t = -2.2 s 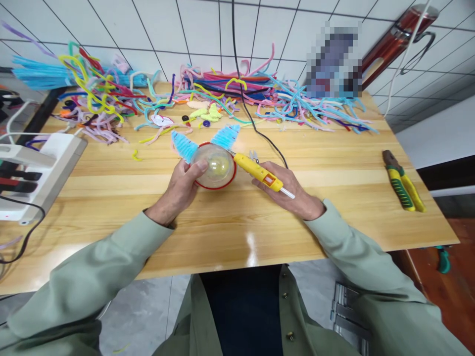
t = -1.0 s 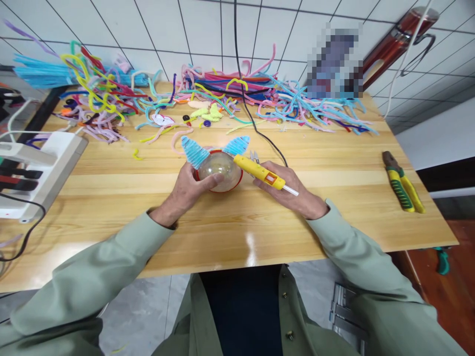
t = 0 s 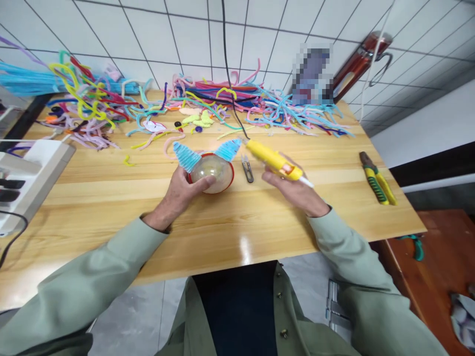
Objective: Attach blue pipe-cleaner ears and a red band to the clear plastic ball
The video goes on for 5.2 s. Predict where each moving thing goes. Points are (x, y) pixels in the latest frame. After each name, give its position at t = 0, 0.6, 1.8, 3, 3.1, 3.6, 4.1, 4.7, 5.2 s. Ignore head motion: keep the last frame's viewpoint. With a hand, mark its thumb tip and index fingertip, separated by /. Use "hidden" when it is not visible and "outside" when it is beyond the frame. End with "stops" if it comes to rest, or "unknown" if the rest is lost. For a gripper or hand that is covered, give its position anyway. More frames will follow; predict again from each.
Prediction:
clear plastic ball with red band: (213, 173) (218, 178) (219, 181) (217, 193) (217, 193) (218, 193) (218, 195) (217, 197) (224, 188)
yellow hot glue gun: (275, 161) (321, 158) (308, 165) (308, 165) (308, 165) (308, 165) (308, 165) (308, 165) (320, 157)
blue pipe-cleaner ear: (229, 149) (240, 159) (245, 165) (241, 175) (240, 175) (241, 176) (236, 176) (234, 177) (248, 170)
left hand: (218, 177)/(208, 158) (228, 191)/(212, 158) (229, 195)/(217, 161) (210, 175)/(229, 181) stops
right hand: (262, 172)/(266, 166) (325, 160)/(322, 162) (238, 168)/(235, 165) (244, 181)/(233, 179) (244, 183)/(233, 180) (241, 187)/(234, 182) (243, 186)/(233, 182) (242, 189)/(231, 186) (316, 159)/(316, 162)

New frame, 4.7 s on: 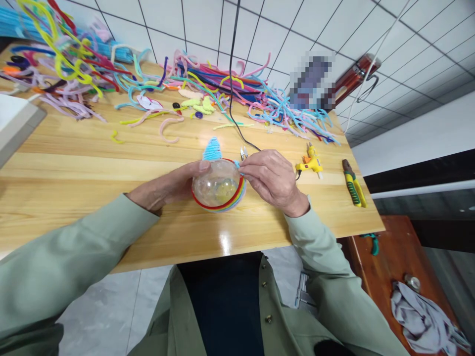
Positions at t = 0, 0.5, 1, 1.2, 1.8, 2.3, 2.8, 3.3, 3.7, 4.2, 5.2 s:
clear plastic ball with red band: (218, 185) (223, 177) (222, 184) (218, 181) (217, 177) (216, 172) (223, 178) (227, 177) (223, 175) (223, 176) (224, 180)
yellow hot glue gun: (310, 163) (314, 158) (313, 157) (312, 158) (342, 138) (279, 141) (282, 150) (281, 154) (290, 157) (275, 176) (263, 178)
blue pipe-cleaner ear: (239, 166) (249, 162) (247, 166) (241, 162) (238, 159) (236, 158) (226, 169) (205, 165) (201, 164) (201, 166) (203, 169)
left hand: (214, 164)/(232, 175) (230, 193)/(219, 154) (228, 203)/(220, 161) (223, 199)/(215, 156) (216, 192)/(216, 154) (207, 185)/(182, 138) (219, 190)/(205, 165) (214, 168)/(207, 160) (212, 166)/(203, 156) (214, 168)/(205, 158) (215, 171)/(208, 159)
right hand: (245, 178)/(235, 174) (311, 159)/(309, 163) (301, 159)/(299, 161) (305, 161)/(304, 164) (313, 152)/(317, 150) (249, 144)/(249, 149) (253, 159)/(244, 160) (248, 166)/(238, 171) (263, 170)/(251, 169) (260, 189)/(253, 182) (250, 190)/(246, 185)

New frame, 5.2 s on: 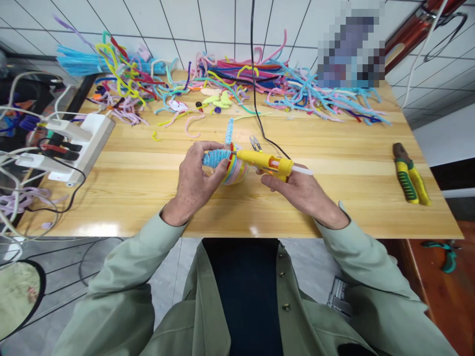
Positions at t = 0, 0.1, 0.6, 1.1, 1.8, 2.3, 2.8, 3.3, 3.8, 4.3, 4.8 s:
yellow hot glue gun: (266, 163) (266, 163) (264, 167) (263, 170) (264, 172) (265, 172) (266, 169) (261, 182) (259, 185) (259, 186) (259, 189)
right hand: (257, 177)/(256, 173) (257, 177)/(256, 173) (255, 180)/(257, 179) (258, 182)/(261, 181) (259, 185)/(263, 185) (260, 184)/(261, 184) (260, 181)/(263, 180) (258, 193)/(259, 192) (257, 195)/(256, 191) (258, 198)/(258, 194) (259, 198)/(259, 195)

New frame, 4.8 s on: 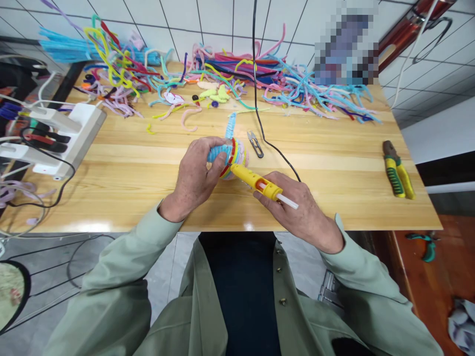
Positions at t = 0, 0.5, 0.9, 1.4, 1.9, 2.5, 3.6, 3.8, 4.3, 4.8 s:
yellow hot glue gun: (258, 182) (257, 183) (257, 183) (262, 183) (256, 186) (261, 184) (254, 190) (265, 190) (343, 139) (352, 146)
right hand: (257, 191)/(257, 188) (258, 192)/(259, 192) (259, 193)/(259, 193) (259, 193)/(262, 195) (257, 194)/(257, 192) (262, 194)/(259, 191) (259, 198)/(257, 199) (263, 198)/(264, 199) (339, 134)/(341, 137) unknown

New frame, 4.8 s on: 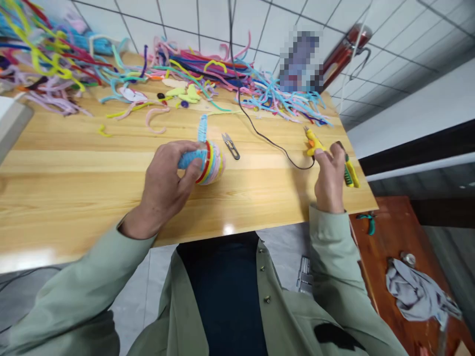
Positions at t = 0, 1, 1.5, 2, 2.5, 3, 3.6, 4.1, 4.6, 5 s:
clear plastic ball with red band: (209, 163) (201, 167) (210, 166) (212, 172) (210, 160) (211, 150) (210, 153) stops
blue pipe-cleaner ear: (191, 159) (219, 157) (248, 146) (265, 153) (249, 144) (230, 123) (226, 128) stops
left hand: (197, 160)/(199, 150) (186, 163)/(202, 149) (217, 171)/(209, 147) (215, 177)/(216, 148) (215, 165)/(203, 143) (217, 158)/(198, 137) (218, 162)/(198, 140) stops

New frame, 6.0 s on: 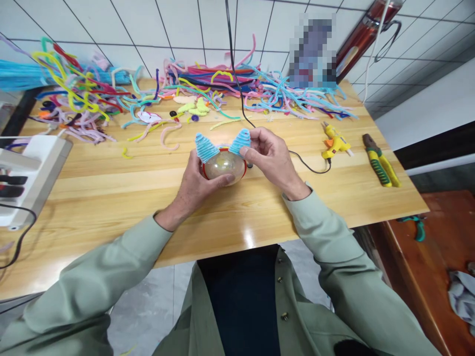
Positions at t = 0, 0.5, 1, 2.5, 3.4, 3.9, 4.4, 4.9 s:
blue pipe-cleaner ear: (240, 142) (238, 143) (236, 145) (230, 150) (233, 153) stops
left hand: (232, 177)/(210, 154) (232, 177)/(211, 153) (220, 164)/(211, 148) (215, 157)/(217, 157) (218, 161)/(219, 163) (216, 161)/(218, 163) (215, 161)/(219, 162) (212, 160)/(217, 164)
right hand: (232, 147)/(240, 146) (238, 155)/(244, 154) (240, 158)/(239, 147) (233, 160)/(230, 147) (228, 161)/(229, 148) (231, 164)/(230, 144) (236, 164)/(228, 147) (237, 165)/(230, 145)

